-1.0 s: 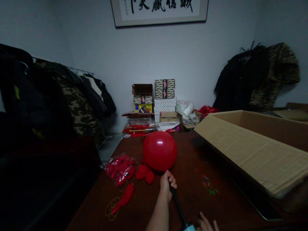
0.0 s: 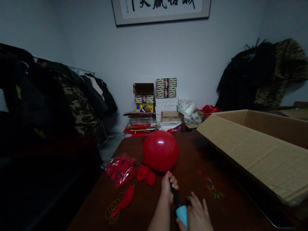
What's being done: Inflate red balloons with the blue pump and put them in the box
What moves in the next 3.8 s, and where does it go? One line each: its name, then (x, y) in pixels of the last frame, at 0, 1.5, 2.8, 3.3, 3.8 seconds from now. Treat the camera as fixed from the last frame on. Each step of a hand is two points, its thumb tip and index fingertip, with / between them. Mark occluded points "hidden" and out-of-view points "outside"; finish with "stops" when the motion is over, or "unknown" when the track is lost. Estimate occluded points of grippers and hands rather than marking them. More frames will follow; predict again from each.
blue hand pump with black rod: (180, 210) (183, 213) (185, 220) (185, 220) (182, 216)

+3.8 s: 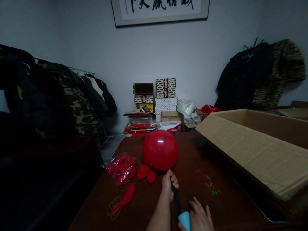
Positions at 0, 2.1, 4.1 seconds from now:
right hand: (185, 221)/(188, 216) (189, 225)/(189, 221) (190, 223)/(190, 221)

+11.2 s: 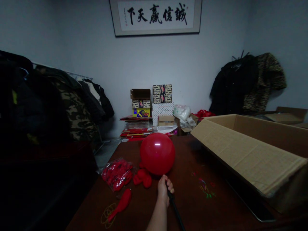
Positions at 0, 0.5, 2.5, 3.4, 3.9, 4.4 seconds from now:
blue hand pump with black rod: (178, 214) (176, 209) (177, 212) (182, 225) outside (183, 224)

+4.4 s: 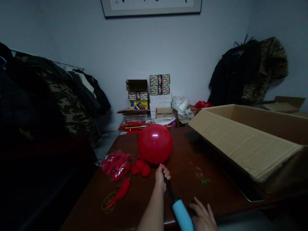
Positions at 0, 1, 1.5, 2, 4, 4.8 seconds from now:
blue hand pump with black rod: (179, 207) (180, 209) (177, 205) (175, 200) (174, 196) (179, 208)

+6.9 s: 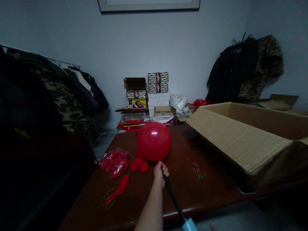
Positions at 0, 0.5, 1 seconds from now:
blue hand pump with black rod: (180, 209) (179, 207) (172, 192)

